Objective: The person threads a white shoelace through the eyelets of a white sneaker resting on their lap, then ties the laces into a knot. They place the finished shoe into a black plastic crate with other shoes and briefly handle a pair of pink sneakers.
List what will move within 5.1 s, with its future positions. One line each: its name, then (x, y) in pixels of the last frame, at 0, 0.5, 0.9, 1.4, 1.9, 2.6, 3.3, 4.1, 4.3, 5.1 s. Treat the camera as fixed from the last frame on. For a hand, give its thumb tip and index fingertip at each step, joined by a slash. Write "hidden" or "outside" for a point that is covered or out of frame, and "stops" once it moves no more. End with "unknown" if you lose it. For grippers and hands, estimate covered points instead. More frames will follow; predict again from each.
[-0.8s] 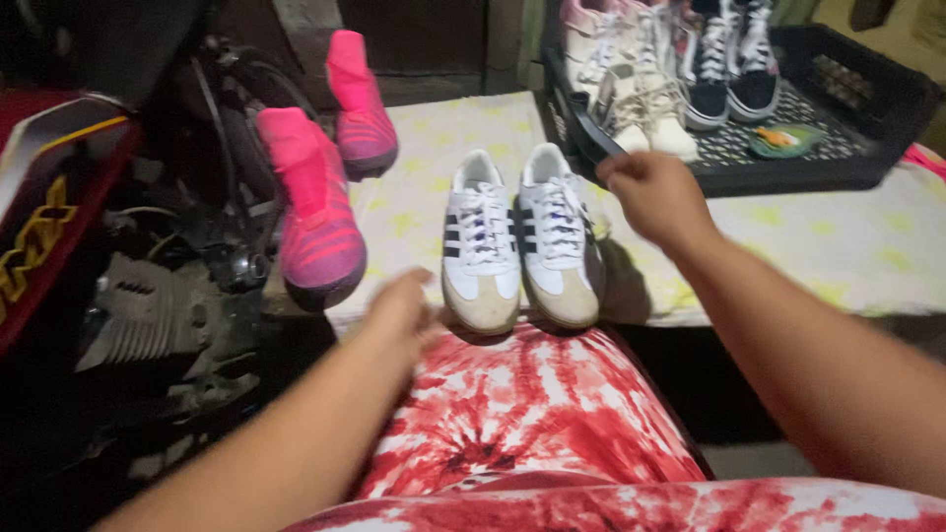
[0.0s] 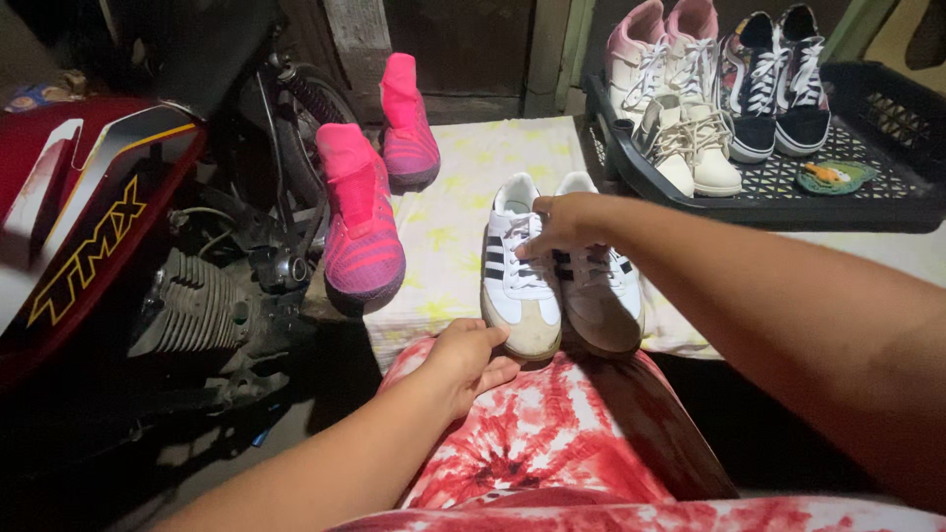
pair of white sneakers with black stripes: (562, 269) (608, 149) (702, 153) (764, 56) (858, 101) (793, 112) outside stops
pink and purple sneaker: (359, 225) (359, 225) (359, 225) (359, 225) (359, 225) (359, 225) (359, 225) (654, 220) (627, 219) (570, 238)
pink and purple sneaker: (408, 127) (408, 127) (408, 127) (408, 127) (408, 127) (408, 127) (408, 127) (687, 124) (691, 117) (637, 247)
left hand: (506, 328)/(510, 329) (514, 244)/(517, 249) (495, 160)/(487, 185) (505, 225)/(475, 196) (590, 285)/(572, 260) (579, 278)/(557, 253) (617, 230)/(612, 212) (665, 270)/(586, 201) (633, 260)/(566, 200) (585, 257)/(521, 210)
right hand: (521, 261)/(537, 209) (606, 164)/(620, 113) (694, 150)/(723, 110) (794, 73)/(802, 78) (811, 73)/(826, 66) (805, 91)/(832, 62) (635, 232)/(631, 207) (666, 152)/(665, 165) (700, 134)/(689, 151) (690, 285)/(681, 285)

